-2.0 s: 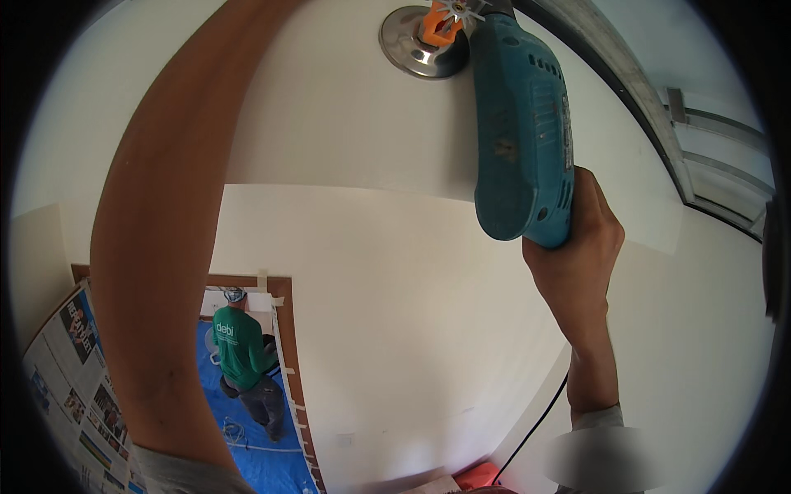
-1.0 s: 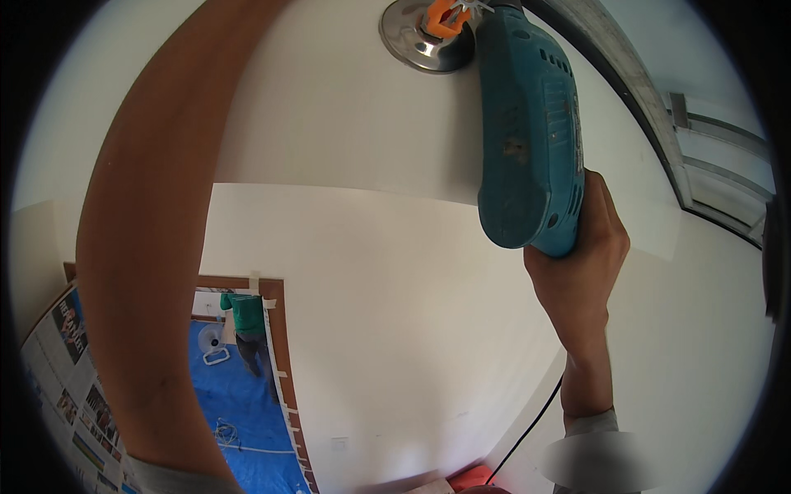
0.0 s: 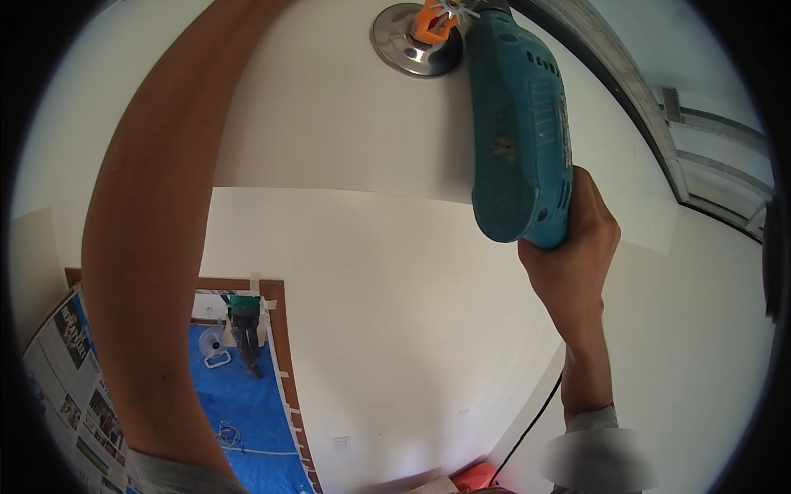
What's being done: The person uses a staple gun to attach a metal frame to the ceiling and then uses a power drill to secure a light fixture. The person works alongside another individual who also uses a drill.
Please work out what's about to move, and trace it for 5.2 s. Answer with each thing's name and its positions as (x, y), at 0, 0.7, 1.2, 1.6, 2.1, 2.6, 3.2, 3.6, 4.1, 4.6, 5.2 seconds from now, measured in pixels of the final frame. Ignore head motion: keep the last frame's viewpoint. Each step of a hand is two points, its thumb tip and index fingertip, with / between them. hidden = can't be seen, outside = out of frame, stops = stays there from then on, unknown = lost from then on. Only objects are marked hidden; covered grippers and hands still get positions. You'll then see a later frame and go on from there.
teal corded power drill: (522, 126) (525, 130) (522, 124) (524, 123) (522, 123) (522, 122) (520, 124) (523, 124) (523, 122) (518, 115) (618, 334)
right hand: (525, 210)/(549, 186) (532, 211)/(553, 185) (534, 211)/(550, 185) (531, 208)/(551, 184) (529, 206)/(550, 184) (536, 208)/(550, 185) (536, 207)/(550, 178) (530, 208)/(551, 189) (531, 208)/(549, 189) (544, 203)/(557, 176) (587, 373)/(618, 354)

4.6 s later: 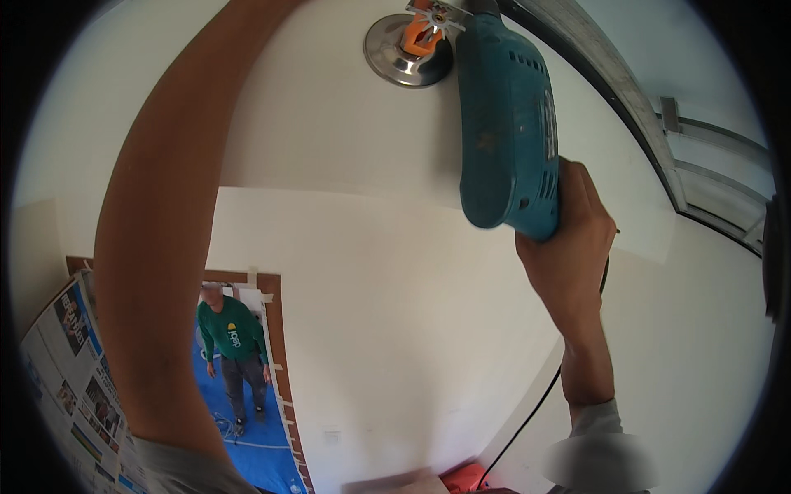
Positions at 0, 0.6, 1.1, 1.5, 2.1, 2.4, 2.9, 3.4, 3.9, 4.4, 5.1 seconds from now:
teal corded power drill: (508, 122) (602, 339) (525, 472) outside outside outside outside outside stops
right hand: (532, 207)/(545, 182) (573, 375)/(605, 358) (540, 486)/(542, 470) outside outside outside outside outside outside outside (465, 485)/(462, 481)

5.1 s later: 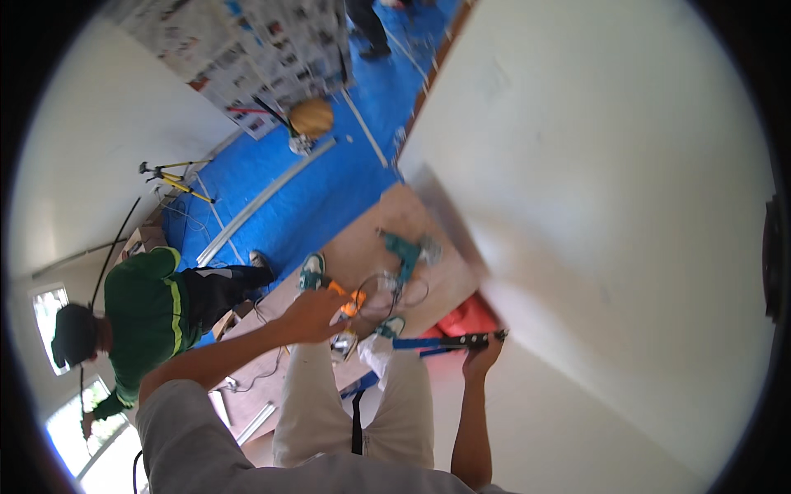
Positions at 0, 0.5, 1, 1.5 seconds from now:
blue-handled hand riveter: (454, 342) outside outside hidden
left hand: (342, 327)/(346, 303) (305, 478)/(291, 450) outside unknown
right hand: (490, 333)/(497, 325) (508, 365)/(504, 354) (548, 437)/(534, 421) outside

